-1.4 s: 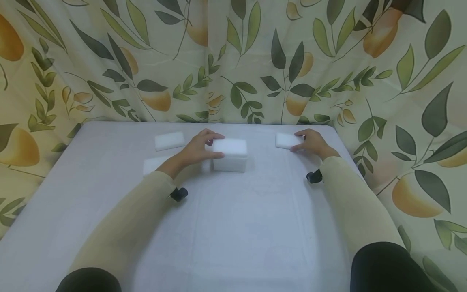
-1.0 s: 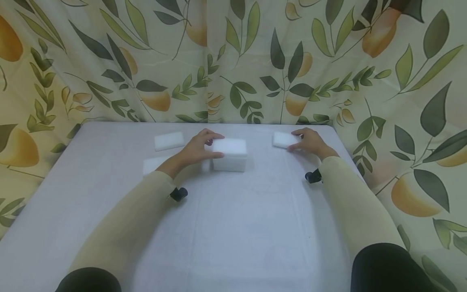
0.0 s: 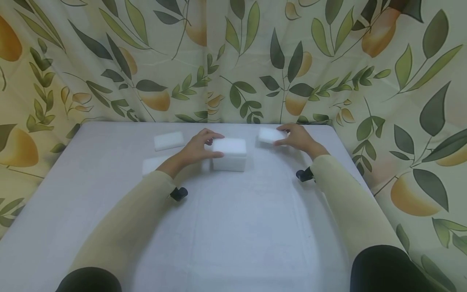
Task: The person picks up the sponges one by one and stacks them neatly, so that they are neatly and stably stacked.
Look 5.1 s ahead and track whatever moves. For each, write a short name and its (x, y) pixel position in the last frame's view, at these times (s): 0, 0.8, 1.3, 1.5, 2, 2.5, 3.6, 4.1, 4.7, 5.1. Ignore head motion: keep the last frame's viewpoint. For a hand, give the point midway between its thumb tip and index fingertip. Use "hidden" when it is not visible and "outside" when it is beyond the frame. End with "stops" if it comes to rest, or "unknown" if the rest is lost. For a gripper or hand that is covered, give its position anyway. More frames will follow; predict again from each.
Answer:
white rectangular sponge: (272, 136) (266, 135) (262, 134) (261, 133) (258, 130) (253, 129) (242, 133) (237, 136) (231, 140) (231, 141)
right hand: (284, 136) (277, 135) (273, 135) (272, 135) (269, 131) (264, 131) (253, 135) (249, 138) (242, 141) (241, 142)

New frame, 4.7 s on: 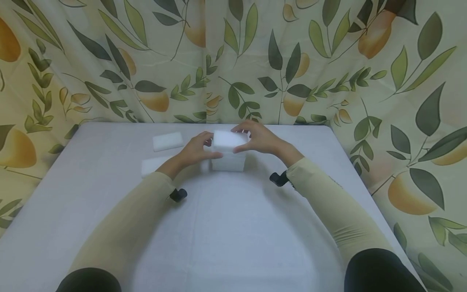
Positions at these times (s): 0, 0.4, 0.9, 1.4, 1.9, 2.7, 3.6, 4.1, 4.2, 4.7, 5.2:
left hand: (229, 146) (229, 147) (229, 147) (229, 141) (230, 141) (229, 141) (193, 149) (167, 159) (166, 161) (164, 166) (164, 167)

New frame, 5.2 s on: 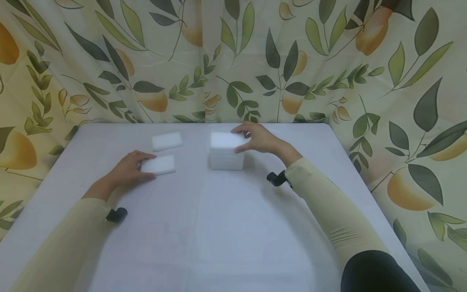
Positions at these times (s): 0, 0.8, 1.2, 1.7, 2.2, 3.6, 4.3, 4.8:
white rectangular sponge: (158, 165) (158, 165) (158, 163) (160, 160) (161, 156) (171, 145) (178, 139) (190, 135)
left hand: (164, 166) (163, 166) (163, 164) (165, 162) (168, 157) (177, 145) (185, 140) (196, 135)

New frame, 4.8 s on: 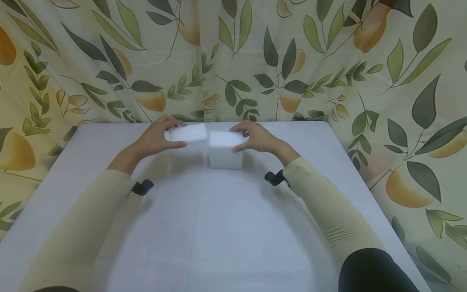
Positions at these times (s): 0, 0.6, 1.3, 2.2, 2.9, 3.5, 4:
white rectangular sponge: (186, 135) (194, 133) (202, 133) (213, 134) (220, 134) (225, 134) (226, 135)
left hand: (194, 135) (202, 134) (210, 134) (221, 134) (227, 136) (232, 135) (232, 137)

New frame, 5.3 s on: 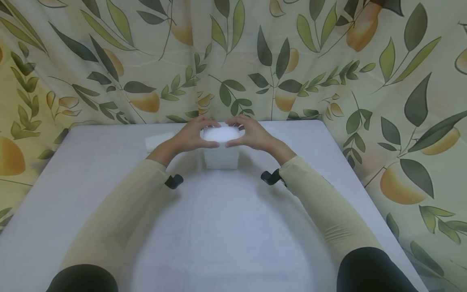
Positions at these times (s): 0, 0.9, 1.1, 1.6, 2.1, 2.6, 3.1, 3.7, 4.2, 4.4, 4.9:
left hand: (228, 136) (215, 132) (204, 131) (174, 133) (162, 141) (164, 144) (164, 144) (164, 144) (164, 144) (164, 145) (169, 143)

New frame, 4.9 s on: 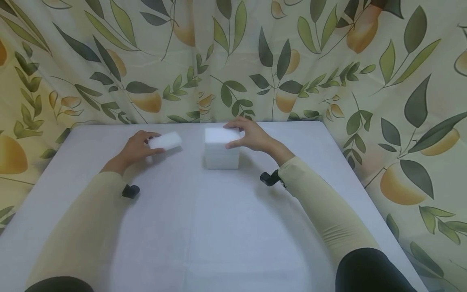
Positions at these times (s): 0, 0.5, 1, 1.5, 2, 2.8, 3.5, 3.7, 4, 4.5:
white rectangular sponge: (165, 142) (169, 139) (174, 134) (173, 131) (179, 129) (188, 128) (196, 129) (196, 128) (197, 129) (202, 130)
left hand: (171, 143) (175, 140) (180, 135) (181, 132) (187, 130) (196, 129) (202, 130) (203, 130) (204, 130) (209, 130)

